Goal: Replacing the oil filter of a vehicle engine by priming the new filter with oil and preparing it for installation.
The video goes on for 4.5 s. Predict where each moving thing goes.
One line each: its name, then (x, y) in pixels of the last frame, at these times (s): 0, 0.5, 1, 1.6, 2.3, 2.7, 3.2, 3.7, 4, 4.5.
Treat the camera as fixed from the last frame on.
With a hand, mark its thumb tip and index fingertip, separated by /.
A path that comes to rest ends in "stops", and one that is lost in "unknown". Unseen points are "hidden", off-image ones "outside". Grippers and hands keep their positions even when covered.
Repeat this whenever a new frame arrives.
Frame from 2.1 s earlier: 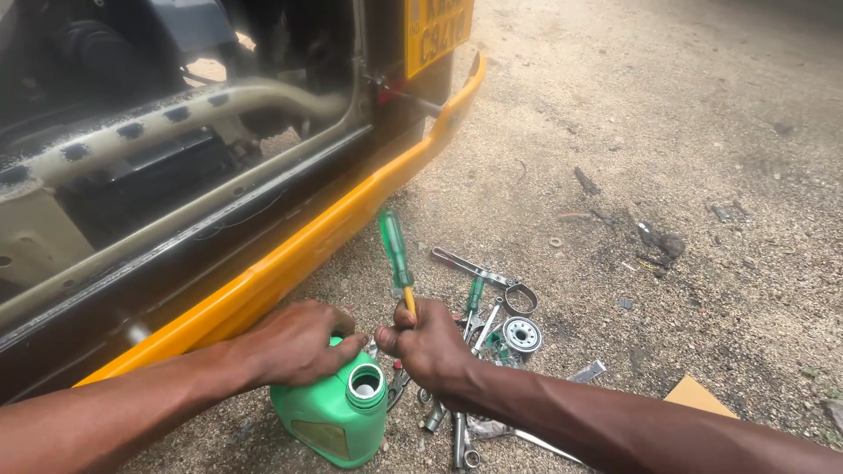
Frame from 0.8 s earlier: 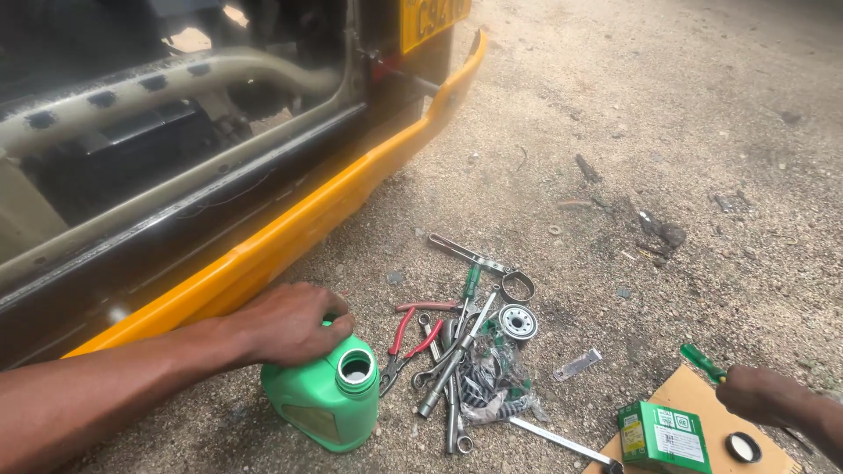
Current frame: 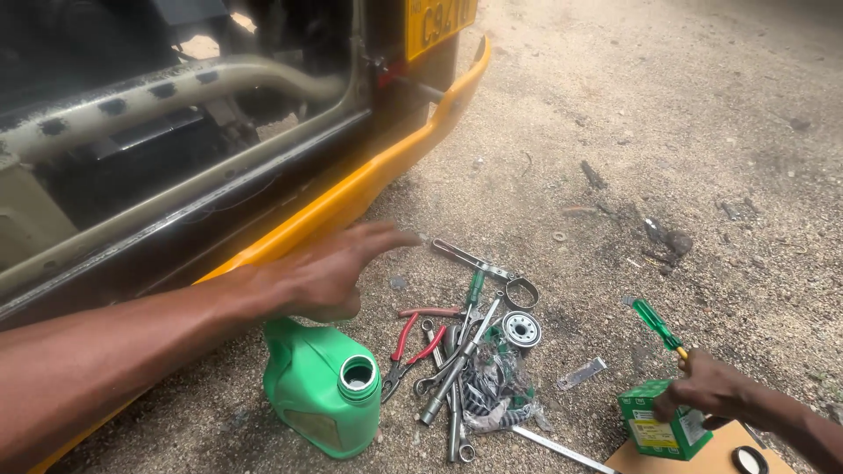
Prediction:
green-handled screwdriver with yellow shaft: (673, 342) (511, 202) (561, 118) (550, 136) (547, 126) (542, 139) (542, 111) (542, 114) (528, 120) (497, 159)
green cardboard filter box: (664, 420) (444, 265) (411, 234) (409, 232) (414, 241) (409, 234) (405, 235) (405, 239) stops
left hand: (353, 291)/(405, 252) (444, 324)/(451, 230) (413, 295)/(415, 214) (418, 293)/(406, 205) (414, 304)/(417, 216) (412, 294)/(415, 214) (394, 283)/(403, 214) (392, 281)/(403, 214) (393, 284)/(406, 223) (391, 295)/(407, 228)
right hand: (660, 408)/(674, 398) (484, 305)/(489, 225) (483, 179)/(521, 152) (474, 191)/(510, 163) (474, 191)/(494, 173) (473, 203)/(498, 185) (469, 181)/(493, 160) (469, 185)/(491, 163) (460, 196)/(480, 170) (449, 226)/(467, 207)

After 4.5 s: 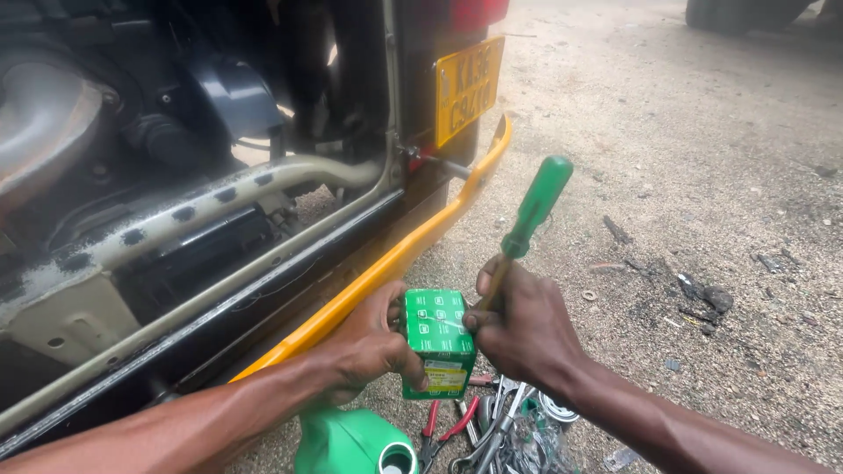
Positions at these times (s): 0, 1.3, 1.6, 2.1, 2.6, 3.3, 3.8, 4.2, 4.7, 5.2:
green-handled screwdriver with yellow shaft: (515, 245) (570, 234) (579, 273) (605, 278) (614, 219) (591, 234) (557, 243) (573, 217) (593, 184) (481, 261)
green cardboard filter box: (437, 341) (454, 346) (452, 340) (464, 335) (455, 337) (452, 319) (448, 322) (443, 309) (438, 391) (438, 351)
left hand: (423, 389)/(431, 315) (439, 396)/(446, 321) (440, 391)/(448, 304) (443, 374)/(465, 292) (430, 364)/(464, 307) (409, 316)/(486, 313) (412, 315)/(488, 317) (399, 286)/(477, 317) (401, 400)/(460, 402) (425, 358)/(447, 292)
right hand: (474, 312)/(490, 292) (504, 284)/(515, 274) (519, 288)/(527, 276) (523, 274)/(538, 263) (523, 265)/(542, 262) (491, 269)/(502, 262) (477, 276)/(486, 266) (486, 254)/(498, 245) (550, 236)/(550, 228) (485, 329)/(493, 309)

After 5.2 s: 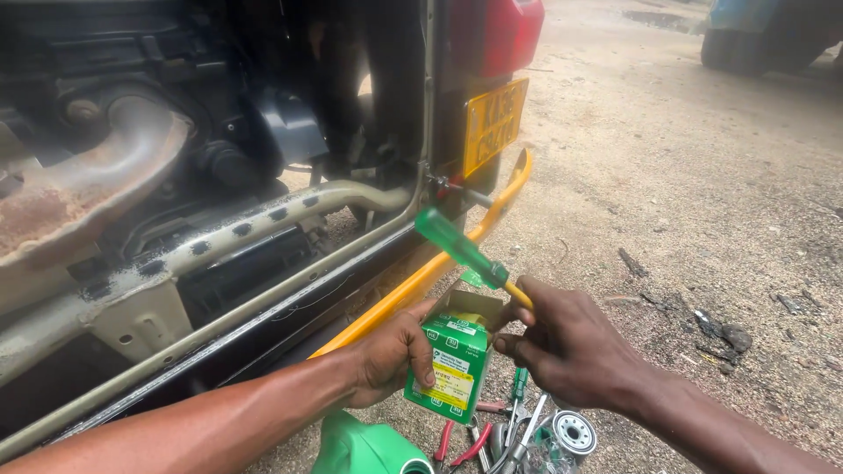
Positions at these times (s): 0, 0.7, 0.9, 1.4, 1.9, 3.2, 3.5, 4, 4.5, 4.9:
green-handled screwdriver with yellow shaft: (494, 274) (538, 221) (598, 196) (784, 123) (643, 131) (539, 235) (545, 264) (528, 291) (546, 261) (601, 235)
green cardboard filter box: (449, 363) (460, 349) (487, 335) (484, 331) hidden (495, 314) stops
yellow plastic bag: (466, 317) (492, 307) (527, 287) (641, 259) (541, 273) (475, 297) (468, 275) (498, 295) (466, 275) (473, 279)
black oil filter with silver face: hidden hidden hidden (624, 273) (524, 284) (488, 293) (481, 275) (478, 290) (449, 274) (447, 277)
left hand: (436, 370)/(459, 304) (441, 376)/(460, 296) (464, 350)/(487, 283) (464, 348)/(477, 323) (521, 277)/(522, 259) (455, 304)/(458, 275) (459, 284)/(459, 272) (456, 232)/(447, 250) (414, 214)/(420, 236) (415, 231)/(425, 242)
right hand: (497, 342)/(506, 322) (516, 299)/(523, 293) (563, 279)/(578, 268) (692, 215)/(723, 212) (574, 218)/(600, 212) (496, 266)/(490, 273) (527, 236)/(505, 257) (518, 277)/(475, 293) (509, 278)/(494, 276) (539, 271)/(543, 269)

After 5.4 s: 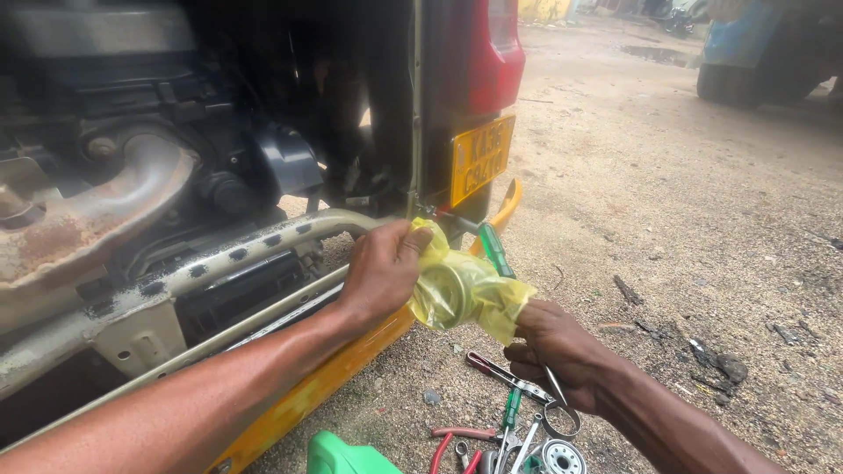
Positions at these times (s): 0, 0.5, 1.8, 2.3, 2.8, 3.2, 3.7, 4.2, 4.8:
green-handled screwdriver with yellow shaft: (504, 270) (498, 277) (568, 344) outside hidden hidden hidden hidden hidden
green oil jug: (348, 458) (348, 458) (348, 458) (348, 458) (348, 458) (348, 458) outside outside (641, 420)
yellow plastic bag: (466, 287) (459, 293) (589, 288) (527, 225) stops
black oil filter with silver face: (452, 291) (453, 296) (511, 305) (450, 380) (474, 367) (479, 326) (467, 325) (457, 331) (502, 385)
left hand: (426, 228)/(421, 249) (420, 214)/(425, 240) (543, 355)/(511, 289) (441, 419)/(435, 355) (448, 404)/(449, 351) (482, 378)/(463, 320) (478, 373)/(459, 324) (463, 381)/(445, 327) (502, 429)/(485, 366)
right hand: (497, 305)/(489, 313) (488, 332)/(474, 322) (560, 295)/(536, 324) (590, 470)/(594, 473) unknown

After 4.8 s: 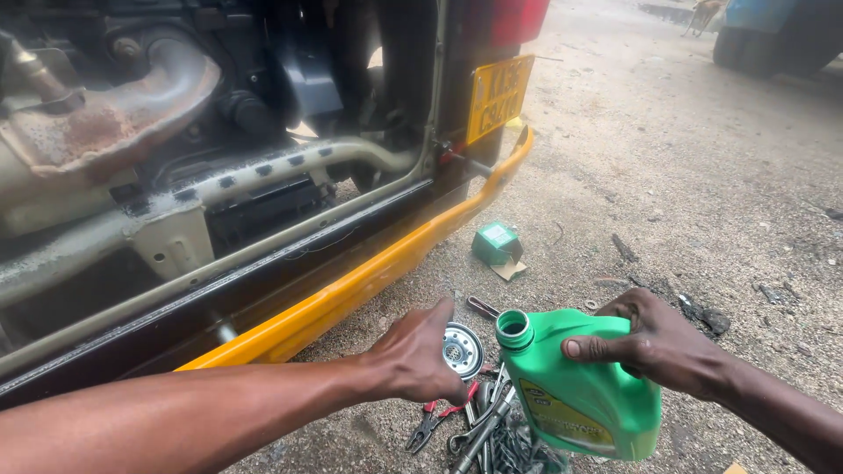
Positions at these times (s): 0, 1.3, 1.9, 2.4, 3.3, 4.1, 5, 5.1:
green oil jug: (582, 384) (572, 330) (572, 324) (580, 325) (597, 338) (602, 349) (673, 377) (683, 382)
black oil filter with silver face: (457, 352) (466, 338) (466, 333) (471, 333) (481, 331) (482, 304) (422, 320) (421, 318)
left hand: (453, 393)/(443, 333) (484, 390)/(463, 320) (485, 386)/(462, 316) (490, 387)/(465, 312) (499, 383)/(481, 320) (512, 353)/(479, 295) (443, 364)/(432, 306) (442, 363)/(432, 308)
right hand: (564, 350)/(595, 341) (520, 343)/(550, 323) (523, 335)/(556, 316) (530, 337)/(567, 320) (560, 335)/(593, 320) (575, 322)/(605, 316) (720, 359)/(728, 366) (735, 372)/(738, 371)

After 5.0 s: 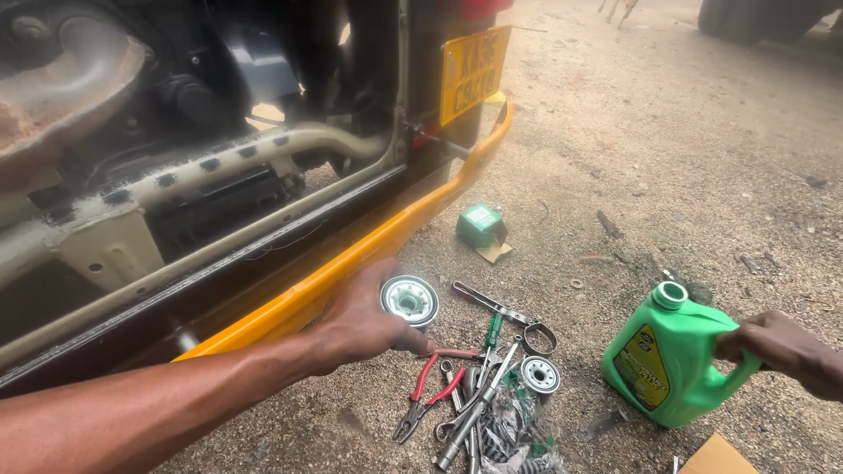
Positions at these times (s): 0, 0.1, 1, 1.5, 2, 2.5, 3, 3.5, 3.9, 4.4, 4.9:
green oil jug: (674, 358) (685, 363) (690, 308) stops
black oil filter with silver face: (410, 302) (409, 299) (428, 298) (450, 305) (441, 288) (446, 298) (445, 300) (445, 293) (444, 290) (440, 287) (437, 291)
left hand: (431, 346)/(421, 288) (430, 345)/(421, 290) (444, 346)/(438, 290) (460, 359)/(457, 290) (457, 338)/(453, 282) (458, 345)/(459, 290) (454, 346)/(457, 297) (455, 343)/(451, 286) (456, 336)/(451, 284) (456, 335)/(450, 282) (448, 336)/(444, 281)
right hand: (724, 339)/(732, 346) (739, 352)/(742, 352) (514, 326)/(443, 285) (492, 341)/(445, 316) (539, 323)/(446, 293) (525, 307)/(433, 269) (523, 331)/(428, 294) (520, 342)/(439, 307) (545, 324)/(449, 283) (526, 322)/(438, 272) (504, 330)/(427, 288)

